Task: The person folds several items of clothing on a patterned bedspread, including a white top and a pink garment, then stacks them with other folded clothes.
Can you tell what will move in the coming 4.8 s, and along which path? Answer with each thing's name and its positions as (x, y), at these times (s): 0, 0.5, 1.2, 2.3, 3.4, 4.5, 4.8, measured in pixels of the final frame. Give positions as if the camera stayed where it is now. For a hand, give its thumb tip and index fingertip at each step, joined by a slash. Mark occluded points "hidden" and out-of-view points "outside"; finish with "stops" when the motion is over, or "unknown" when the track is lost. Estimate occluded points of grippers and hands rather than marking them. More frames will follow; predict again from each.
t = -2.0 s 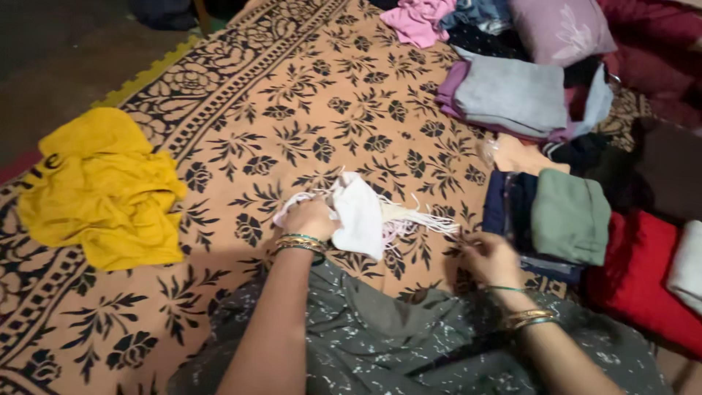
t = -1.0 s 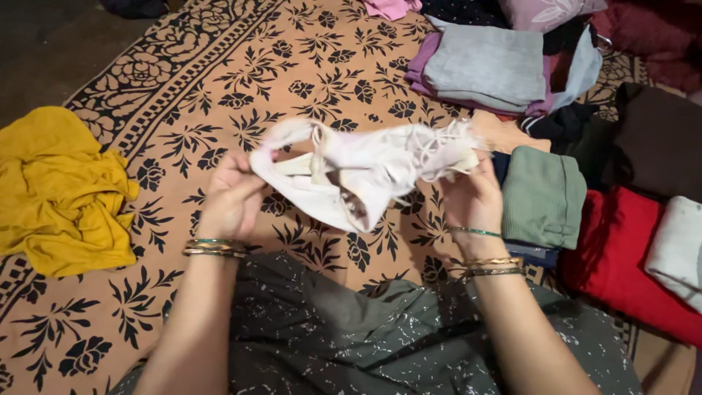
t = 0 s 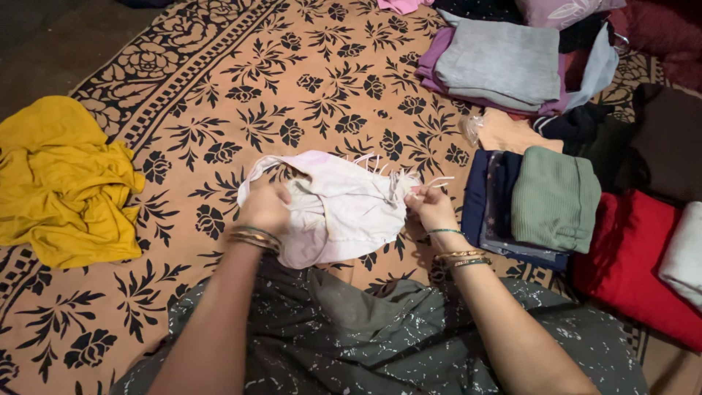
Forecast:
pale pink tie-dye fringed tank top: (335, 206) (331, 203) (336, 208) (375, 224) (364, 248) (329, 230) (356, 211)
left hand: (279, 210)/(286, 200) (328, 199)/(332, 217) (333, 222)/(341, 210) (259, 161)/(275, 156) (353, 227)/(362, 220) (304, 183)/(313, 180) (269, 191)/(276, 185)
right hand: (407, 197)/(410, 188) (364, 252)/(354, 244) (396, 191)/(397, 190) (500, 158)/(496, 151) (389, 265)/(378, 256) (356, 240)/(349, 214) (426, 168)/(421, 162)

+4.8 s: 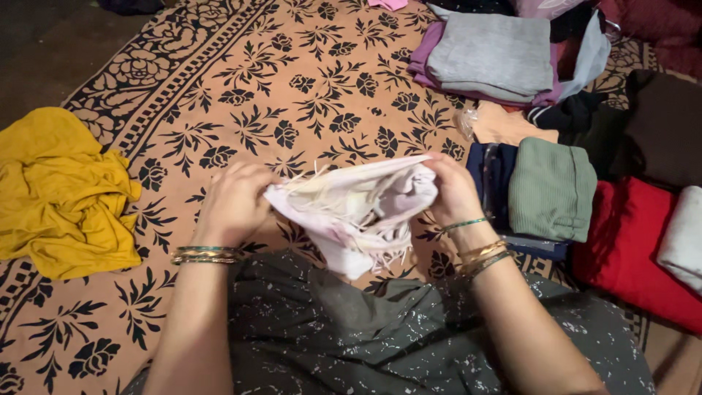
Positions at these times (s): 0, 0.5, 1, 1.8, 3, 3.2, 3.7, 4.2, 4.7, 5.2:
pale pink tie-dye fringed tank top: (356, 211) (365, 218) (366, 211) (360, 201) (371, 209) (358, 197) (359, 65) (378, 184) (377, 175) (379, 175)
left hand: (268, 193)/(275, 187) (358, 217)/(356, 198) (313, 201)/(309, 179) (289, 174)/(279, 165) (279, 155)/(296, 137) (263, 125)/(251, 95) (276, 126)/(254, 83) (394, 291)/(389, 290) (331, 188)/(331, 177) (335, 190)/(326, 185)
right hand: (426, 165)/(420, 159) (374, 214)/(363, 184) (432, 171)/(438, 179) (445, 179)/(453, 143) (510, 133)/(495, 106) (439, 97)/(424, 72) (469, 21)/outside (472, 200)/(474, 195) (372, 220)/(379, 219) (358, 207)/(355, 212)

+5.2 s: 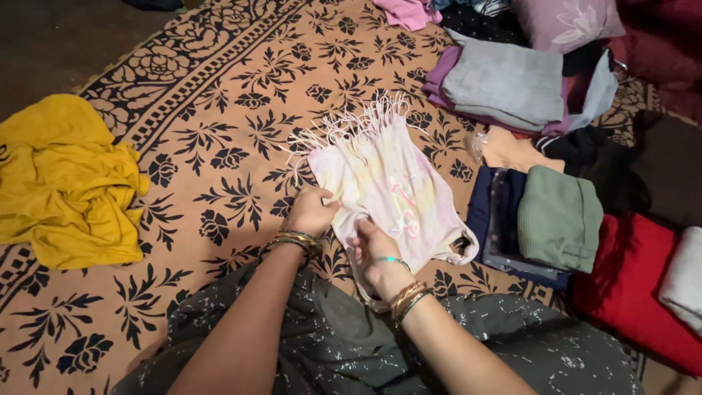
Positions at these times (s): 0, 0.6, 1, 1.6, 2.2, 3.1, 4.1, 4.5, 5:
pale pink tie-dye fringed tank top: (384, 192) (368, 192) (370, 195) (364, 198) (341, 193) (350, 206) (364, 221) (364, 217) (351, 197)
left hand: (339, 204)/(329, 198) (301, 189)/(289, 196) (315, 193)/(304, 186) (291, 182)/(291, 184) (240, 181)/(233, 176) (356, 300)/(357, 297) (285, 184)/(271, 168) (279, 178)/(275, 175) (254, 165)/(242, 163)
right hand: (360, 223)/(357, 227) (299, 269)/(298, 246) (294, 283)/(297, 266) (292, 284)/(295, 265) (340, 245)/(333, 233) (438, 274)/(443, 264) (418, 172)/(426, 168) (382, 126)/(392, 123) (382, 96)/(387, 93)

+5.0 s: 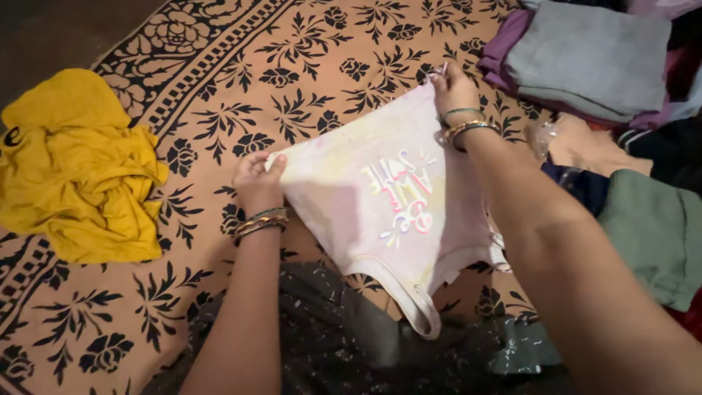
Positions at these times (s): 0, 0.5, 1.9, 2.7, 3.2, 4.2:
pale pink tie-dye fringed tank top: (389, 197) (391, 199) (394, 199) (363, 217) (366, 222) (377, 208)
left hand: (282, 157)/(270, 154) (324, 175)/(309, 151) (365, 239)/(327, 178) (369, 191)/(356, 173) (331, 171)/(334, 168) (419, 230)/(420, 197)
right hand: (436, 76)/(443, 72) (406, 109)/(409, 97) (450, 144)/(466, 145) (351, 185)/(353, 161) (340, 149)/(343, 144) (500, 249)/(506, 225)

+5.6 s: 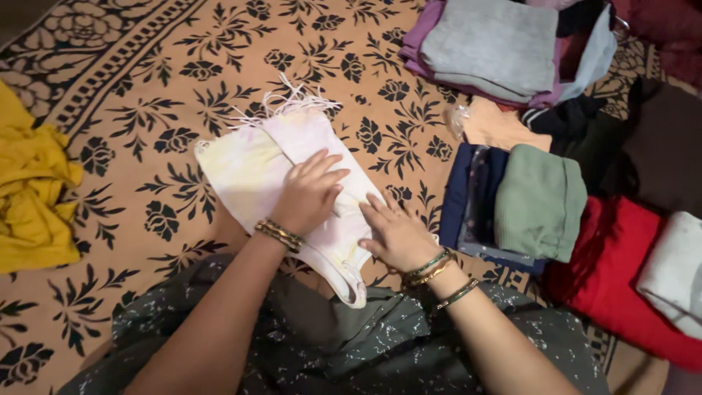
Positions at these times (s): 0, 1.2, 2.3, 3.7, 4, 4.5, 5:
pale pink tie-dye fringed tank top: (302, 187) (313, 192) (311, 192) (341, 182) (341, 181) (336, 176) (341, 173)
left hand: (338, 188)/(344, 176) (327, 88)/(313, 78) (204, 180)/(193, 185) (313, 100)/(284, 86) (311, 140)/(309, 140) (368, 236)/(355, 185) (336, 166)/(334, 159)
right hand: (361, 241)/(362, 203) (390, 211)/(398, 214) (307, 305)/(308, 265) (376, 229)/(377, 217) (372, 229)/(371, 218) (388, 256)/(386, 241) (390, 238)/(380, 235)

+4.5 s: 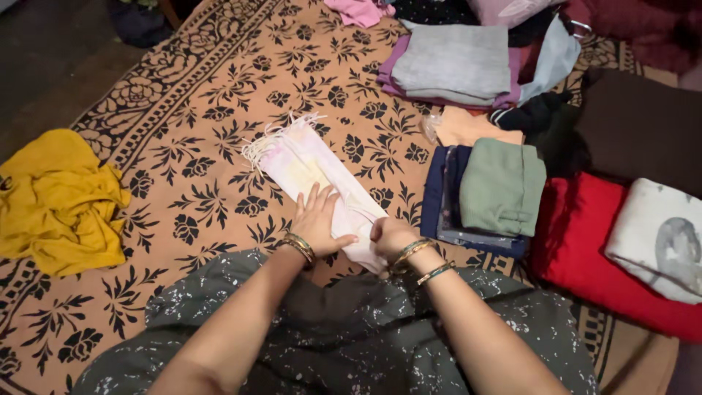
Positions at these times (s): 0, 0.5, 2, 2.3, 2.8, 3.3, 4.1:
left hand: (353, 235)/(336, 191) (322, 180)/(320, 175) (378, 280)/(373, 278) (344, 255)/(345, 253) (301, 207)/(300, 192) (310, 209)/(291, 187) (288, 163)/(278, 142)
right hand: (375, 252)/(374, 240) (378, 237)/(370, 237) (372, 265)/(377, 267) (370, 250)/(379, 245) (341, 255)/(341, 241) (345, 252)/(347, 249) (346, 225)/(351, 216)

